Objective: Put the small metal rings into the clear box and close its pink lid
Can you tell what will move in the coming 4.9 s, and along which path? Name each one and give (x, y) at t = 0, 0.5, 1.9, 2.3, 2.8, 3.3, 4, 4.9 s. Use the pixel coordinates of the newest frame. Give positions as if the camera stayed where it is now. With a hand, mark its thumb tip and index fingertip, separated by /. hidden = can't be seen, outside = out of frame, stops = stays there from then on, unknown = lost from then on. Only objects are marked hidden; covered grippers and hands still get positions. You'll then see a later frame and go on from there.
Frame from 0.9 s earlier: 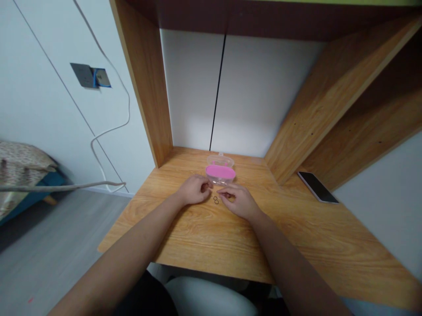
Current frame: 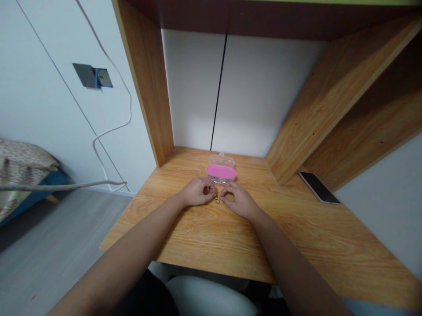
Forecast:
small silver ring: hidden (217, 191) (221, 185) (222, 183) (220, 186) (220, 189) stops
left hand: (215, 195)/(214, 196) (219, 192)/(217, 193) (218, 185)/(215, 181) (217, 181)/(213, 179) (220, 188)/(216, 185) stops
right hand: (222, 198)/(221, 198) (222, 193)/(217, 189) (226, 185)/(225, 185) (228, 183)/(227, 184) (222, 188)/(223, 188) (222, 189)/(221, 190) stops

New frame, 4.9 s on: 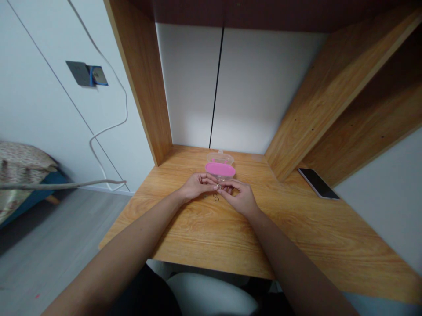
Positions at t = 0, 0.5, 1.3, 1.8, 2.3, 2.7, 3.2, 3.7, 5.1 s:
small silver ring: (218, 187) (225, 181) (228, 171) stops
left hand: (218, 188)/(217, 183) (215, 179)/(215, 181) (210, 174)/(210, 176) (207, 172)/(208, 173) (201, 178)/(206, 177) (205, 186)/(206, 183) (207, 188)/(207, 188) (209, 189)/(209, 190) (209, 191)/(212, 191)
right hand: (219, 189)/(218, 186) (227, 182)/(227, 180) (231, 172)/(234, 170) (230, 172)/(233, 170) (237, 172)/(234, 170) (225, 187)/(221, 186) (216, 199)/(213, 194) (217, 197)/(216, 195) (214, 196)/(212, 190)

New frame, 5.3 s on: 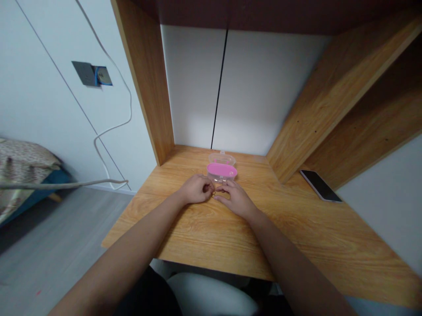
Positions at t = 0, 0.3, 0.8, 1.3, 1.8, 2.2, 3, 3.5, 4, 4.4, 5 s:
small dark metal ring: (214, 196) (213, 196) (211, 196) (211, 196) (215, 190) (210, 199) (211, 200) (216, 188) stops
left hand: (211, 191)/(213, 192) (210, 191)/(210, 192) (208, 188)/(208, 190) (207, 187)/(209, 188) (209, 193)/(212, 194) (205, 185)/(209, 186) (203, 180)/(206, 182) (214, 191)/(216, 193) (218, 188)/(217, 190) stops
right hand: (215, 197)/(214, 191) (213, 197)/(212, 191) (211, 200)/(210, 192) (213, 197)/(212, 196) (218, 190)/(216, 191) (212, 200)/(210, 199) (212, 200)/(214, 200) (218, 189)/(217, 188) (218, 189)/(215, 184) stops

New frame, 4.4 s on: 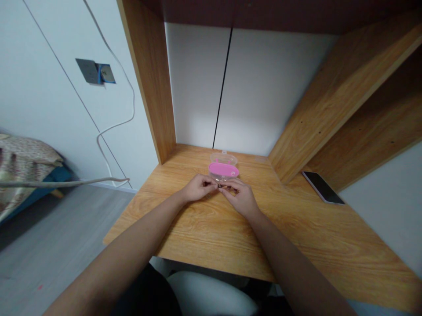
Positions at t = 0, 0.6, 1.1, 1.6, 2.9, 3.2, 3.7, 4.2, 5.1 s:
small dark metal ring: (219, 186) (219, 186) (219, 187) (229, 177) (227, 174) stops
left hand: (220, 188)/(219, 191) (220, 187)/(219, 189) (219, 186)/(219, 189) (213, 179)/(214, 181) (201, 178)/(207, 174) (203, 190)/(202, 188) (210, 192)/(210, 195) (204, 186)/(208, 186) (206, 191)/(207, 192)
right hand: (221, 189)/(218, 184) (221, 189)/(219, 184) (222, 188)/(219, 185) (232, 179)/(230, 177) (237, 176)/(235, 170) (237, 180)/(232, 178) (228, 188)/(223, 187) (211, 201)/(205, 197) (216, 198)/(215, 195)

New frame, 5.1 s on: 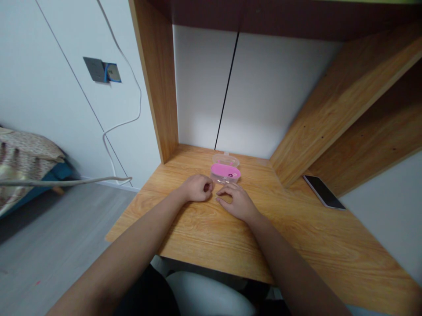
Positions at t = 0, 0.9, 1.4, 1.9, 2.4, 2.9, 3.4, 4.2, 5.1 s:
left hand: (208, 192)/(209, 193) (207, 183)/(207, 183) (207, 183)/(207, 182) (207, 188)/(211, 186) (209, 185)/(208, 186) (210, 186)/(210, 186) (210, 187)/(210, 186) (212, 193)/(215, 194) (223, 193)/(220, 192)
right hand: (219, 199)/(217, 196) (211, 207)/(204, 201) (216, 201)/(210, 200) (223, 196)/(218, 195) (220, 197)/(220, 198) (219, 198)/(217, 198) (220, 196)/(218, 197) (221, 195)/(220, 196) (224, 190)/(222, 189)

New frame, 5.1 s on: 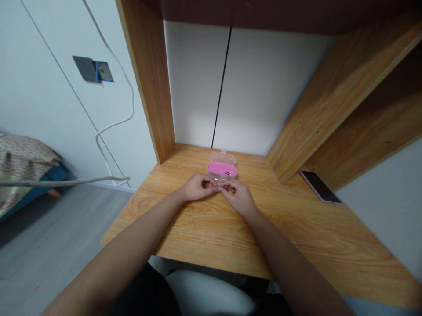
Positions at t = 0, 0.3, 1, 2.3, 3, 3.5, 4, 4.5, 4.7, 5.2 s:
left hand: (219, 191)/(217, 190) (218, 191)/(215, 192) (217, 182)/(215, 185) (219, 185)/(217, 186) (220, 187)/(217, 188) stops

